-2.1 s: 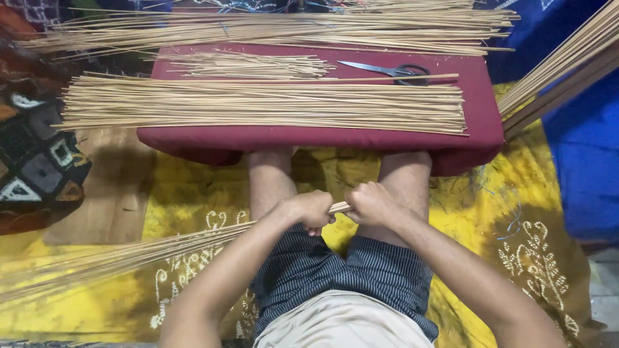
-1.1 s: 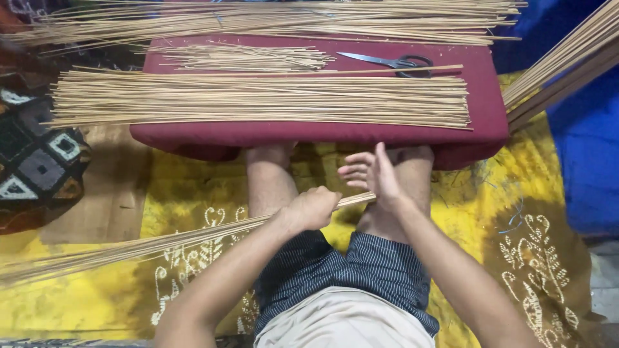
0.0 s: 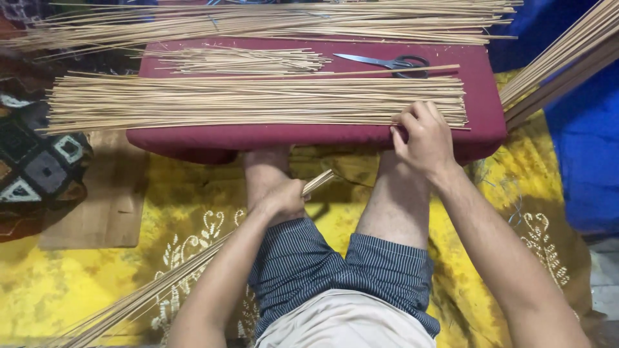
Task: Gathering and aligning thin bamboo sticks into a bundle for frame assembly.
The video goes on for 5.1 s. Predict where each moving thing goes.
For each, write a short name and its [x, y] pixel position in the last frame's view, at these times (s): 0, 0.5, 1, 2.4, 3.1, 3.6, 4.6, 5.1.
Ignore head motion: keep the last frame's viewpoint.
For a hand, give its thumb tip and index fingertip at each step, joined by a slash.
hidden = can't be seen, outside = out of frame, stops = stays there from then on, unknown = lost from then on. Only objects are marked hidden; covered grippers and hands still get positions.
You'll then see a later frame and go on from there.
bundle of thin bamboo sticks: [193, 264] [193, 264] [192, 266] [267, 234] [257, 238] [270, 230] [277, 230] [175, 283]
left hand: [303, 206]/[306, 206] [303, 207]/[306, 209] [302, 213]/[306, 211] [322, 215]/[313, 228] [307, 226]/[304, 225] [333, 197]/[328, 202] [336, 199]/[331, 205] [342, 229]/[335, 232]
right hand: [394, 130]/[395, 122] [397, 124]/[396, 121] [400, 125]/[397, 123] [337, 217]/[333, 216] [352, 204]/[347, 194] [344, 181]/[350, 164] [345, 185]/[350, 164] [361, 157]/[325, 172]

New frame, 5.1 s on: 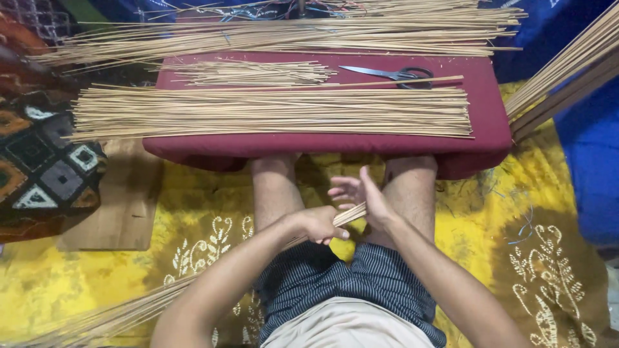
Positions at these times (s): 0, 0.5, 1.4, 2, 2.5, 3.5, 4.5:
bundle of thin bamboo sticks: [184, 286] [190, 262] [187, 265] [187, 265] [185, 256] [186, 273] [183, 267]
left hand: [348, 236]/[341, 239] [332, 240]/[323, 244] [330, 235]/[329, 237] [335, 237]/[327, 236] [326, 229]/[320, 232] [338, 239]/[328, 243] [336, 240]/[329, 239]
right hand: [367, 165]/[332, 180] [333, 205]/[333, 195] [346, 224]/[358, 219] [349, 223]/[357, 218] [351, 222]/[360, 220] [352, 220]/[362, 218] [348, 222]/[358, 222]

